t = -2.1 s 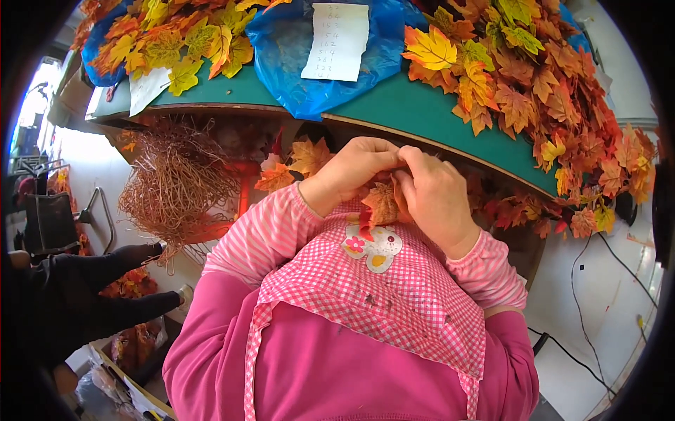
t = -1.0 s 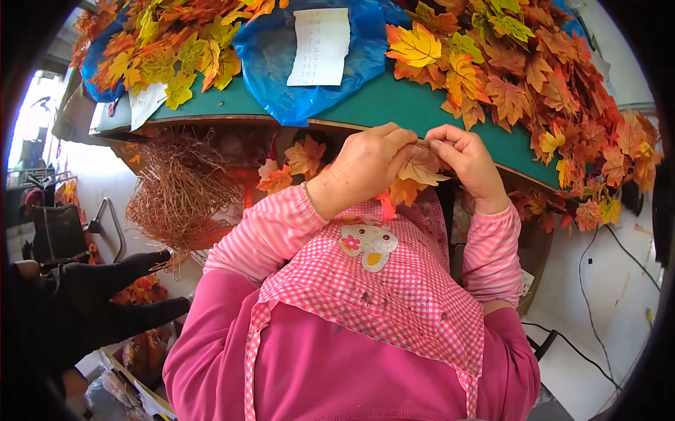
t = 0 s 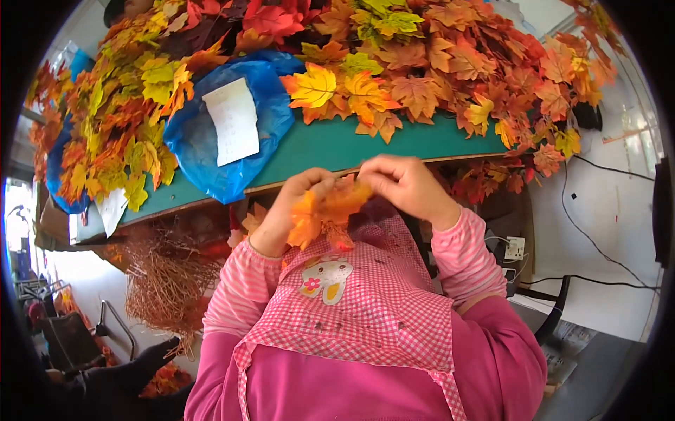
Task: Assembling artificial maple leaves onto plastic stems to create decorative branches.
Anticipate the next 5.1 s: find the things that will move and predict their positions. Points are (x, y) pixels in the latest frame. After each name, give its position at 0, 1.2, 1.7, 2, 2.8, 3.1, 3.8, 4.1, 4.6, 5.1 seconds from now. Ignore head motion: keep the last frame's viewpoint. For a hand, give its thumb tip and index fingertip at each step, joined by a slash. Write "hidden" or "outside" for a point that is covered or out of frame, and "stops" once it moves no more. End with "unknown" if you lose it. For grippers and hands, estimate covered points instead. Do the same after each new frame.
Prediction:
brown plastic stem with maple leaves: (332, 200) (322, 198) (322, 194) (326, 198) (324, 197) (327, 210) (347, 195) (348, 189) (348, 180) (347, 176)
left hand: (331, 181)/(337, 185) (325, 175)/(340, 170) (318, 172)/(323, 174) (320, 181)/(324, 176) (311, 208)/(312, 161) (330, 180)/(328, 183) (342, 174)/(345, 166) (339, 168)/(342, 167) (342, 160)/(342, 155) (342, 164)/(343, 156)
right hand: (369, 183)/(364, 179) (350, 158)/(344, 141) (330, 227)/(321, 219) (361, 166)/(359, 156) (358, 166)/(355, 162) (353, 190)/(347, 184) (357, 177)/(359, 166) (389, 151)/(389, 145) (385, 102)/(385, 91) (365, 69)/(363, 61)

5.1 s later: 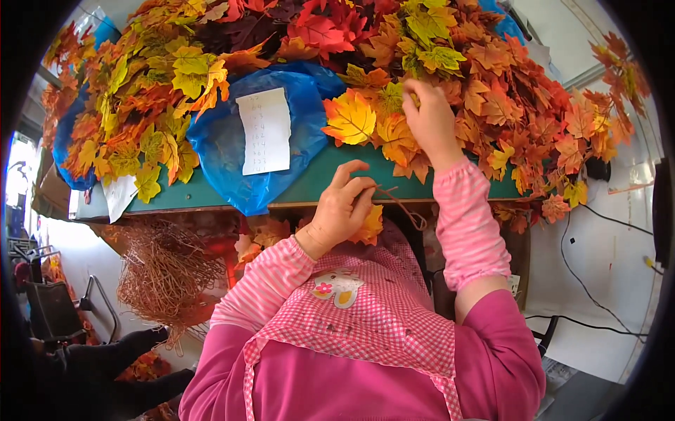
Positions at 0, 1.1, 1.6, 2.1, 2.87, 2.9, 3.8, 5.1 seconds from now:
brown plastic stem with maple leaves: (372, 205) (372, 212) (367, 217) (362, 218) (355, 239) (354, 239) (348, 241) (352, 227)
yellow-green maple leaf: (393, 97) (434, 127) (392, 214) (383, 210) (371, 231) (371, 231) (352, 235) (366, 229)
yellow maple leaf with red tips: (397, 137) (397, 137) (397, 137) (397, 137) (397, 137) (397, 137) (397, 137) (388, 152)
left hand: (369, 192)/(372, 185) (370, 191)/(371, 184) (365, 193)/(366, 186) (360, 193)/(360, 186) (352, 211)/(351, 208) (352, 210)/(351, 208) (344, 238)/(344, 231) (350, 220)/(350, 212)
right hand: (403, 99)/(402, 91) (447, 101)/(451, 99) (392, 188)/(389, 184) (381, 185)/(378, 179) (366, 203)/(365, 199) (365, 205)/(363, 200) (361, 231)/(359, 217) (385, 169)/(388, 161)

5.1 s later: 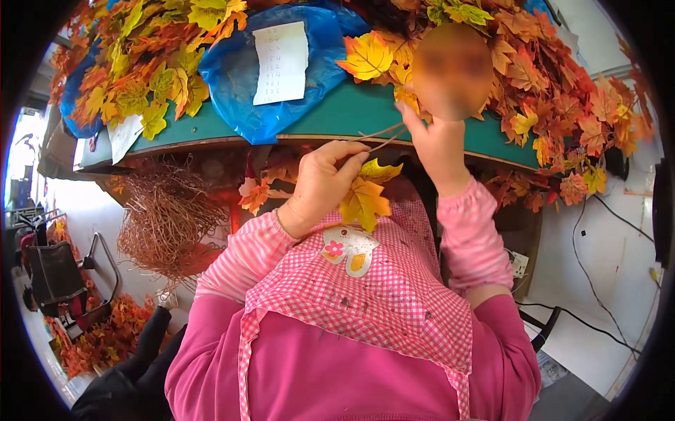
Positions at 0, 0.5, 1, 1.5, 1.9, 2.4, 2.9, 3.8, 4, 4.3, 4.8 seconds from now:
brown plastic stem with maple leaves: (365, 166) (358, 159) (356, 152) (353, 148) (357, 146) (358, 147) (362, 148) (355, 149) (358, 157) (353, 155) (352, 182)
yellow-green maple leaf: (380, 171) (367, 165) (373, 144) (371, 143) (377, 142) (378, 141) (378, 150) hidden hidden hidden (338, 220)
yellow maple leaf with red tips: (409, 93) (419, 94) (397, 145) (400, 144) (406, 142) (405, 142) (399, 157) (384, 160) (382, 166) (370, 170) (377, 206)
left hand: (364, 159)/(364, 151) (354, 151)/(354, 143) (358, 131)/(357, 128) (358, 129)/(358, 126) (360, 127)/(360, 127) (360, 128)/(359, 127) (359, 132)/(357, 132) (348, 135)/(355, 121) (351, 143)/(353, 118) (346, 136)/(351, 119) (346, 182)/(347, 152)
right hand: (405, 107)/(409, 99) (430, 53)/(429, 48) (383, 113)/(379, 108) (377, 115)/(372, 109) (378, 113)/(373, 113) (376, 112)/(371, 114) (375, 122)/(369, 115) (374, 131)/(369, 127) (375, 136)/(370, 130) (367, 144)/(361, 135) (392, 160)/(387, 147)

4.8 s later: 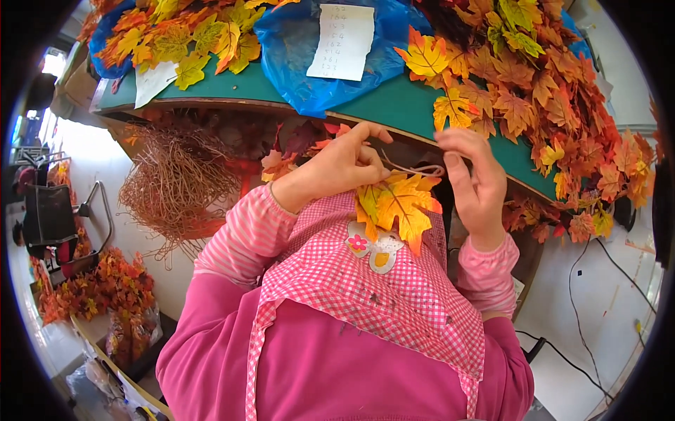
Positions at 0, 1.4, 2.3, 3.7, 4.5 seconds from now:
brown plastic stem with maple leaves: (390, 174) (416, 180) (415, 196) (417, 128) (406, 135)
yellow-green maple leaf: (369, 208) (382, 205) (380, 219) hidden hidden
yellow maple leaf with red tips: (407, 203) (410, 201) (416, 213) (420, 152) (403, 168)
salmon-orange maple leaf: hidden hidden hidden (448, 162) (421, 151)
left hand: (385, 172)/(390, 144) (397, 177)/(412, 176) (418, 192)/(416, 194) (409, 125)/(407, 122) (404, 122)/(406, 131)
right hand: (441, 161)/(439, 147) (456, 166)/(448, 166) (434, 182)/(432, 176) (460, 133)/(456, 129) (426, 125)/(423, 117)

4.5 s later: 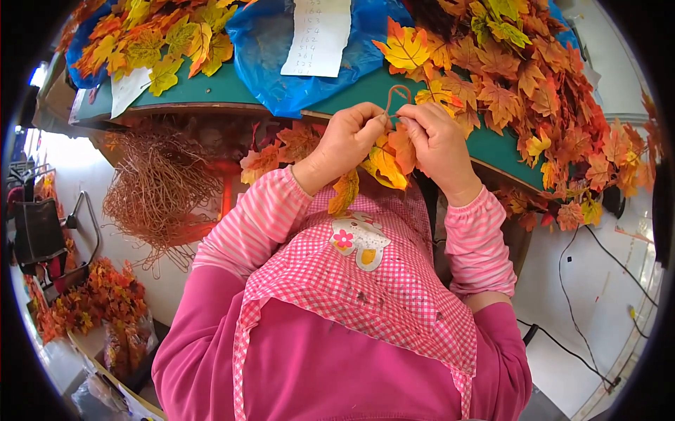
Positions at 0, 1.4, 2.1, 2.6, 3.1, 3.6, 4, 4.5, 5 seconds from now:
brown plastic stem with maple leaves: (386, 132) (375, 162) (373, 154) (388, 157) (391, 164) (396, 169) (391, 171) stops
yellow maple leaf with red tips: (385, 165) (358, 196) (360, 188) (391, 173) (393, 188) (420, 197) (419, 195) (412, 191) (406, 193)
salmon-orange maple leaf: (403, 147) (401, 168) (396, 148) (395, 117) (388, 137) (402, 140) (391, 137) (391, 145) (385, 147)
left hand: (384, 118)/(386, 126) (371, 162)/(362, 157) (367, 156)/(357, 149) (385, 147)/(389, 130) (395, 170)/(395, 165) (400, 157)/(397, 166) (393, 155)/(393, 165) (392, 167)/(389, 174) (388, 170)/(385, 178)
right hand: (407, 120)/(404, 112) (423, 155)/(417, 152) (419, 144)/(413, 142) (408, 139)/(402, 135) (408, 166)/(401, 162) (429, 126)/(425, 124) (461, 43)/(460, 45) outside outside

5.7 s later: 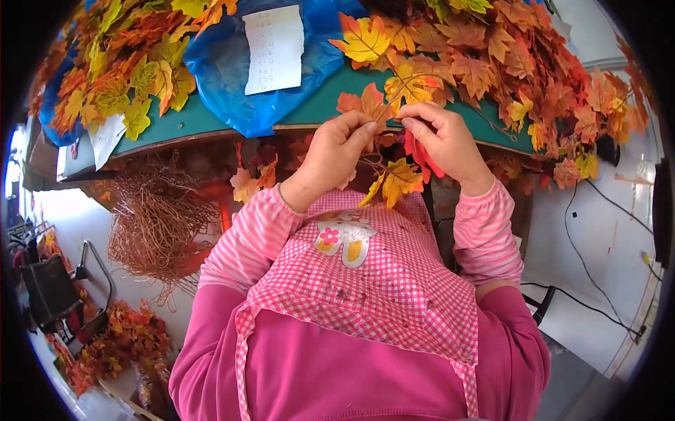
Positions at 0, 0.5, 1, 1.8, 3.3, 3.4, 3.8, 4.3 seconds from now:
brown plastic stem with maple leaves: (378, 153) (379, 155) (370, 148) (373, 153) (371, 177) (369, 178) (369, 175) (381, 164)
yellow maple leaf with red tips: (401, 180) (397, 181) (369, 186) (363, 198) hidden hidden hidden hidden
salmon-orange maple leaf: (365, 107) (364, 107) (355, 109) (338, 128) (332, 150) (331, 150) (325, 149) (329, 140)
red maple leaf: (421, 155) (412, 160) (396, 165) (387, 188) (346, 217) (345, 217) (349, 215) (376, 197)
orange-brown maple leaf: hidden hidden hidden hidden (393, 73) (391, 73) (431, 30) (402, 92)
rust-orange maple leaf: hidden hidden hidden hidden hidden hidden (450, 97) (450, 161)
left hand: (370, 126)/(375, 135) (373, 134)/(376, 139) (365, 134)/(363, 135) (372, 149)/(376, 143) (367, 183)/(367, 185) (367, 183)/(367, 185) (365, 177)/(365, 179) (378, 167)/(376, 167)
right hand: (407, 120)/(403, 114) (398, 128)/(394, 121) (380, 132)/(375, 130) (384, 148)/(385, 143) (423, 79)/(429, 72) (423, 79)/(428, 72) (459, 67)/(464, 64) (438, 121)/(443, 119)

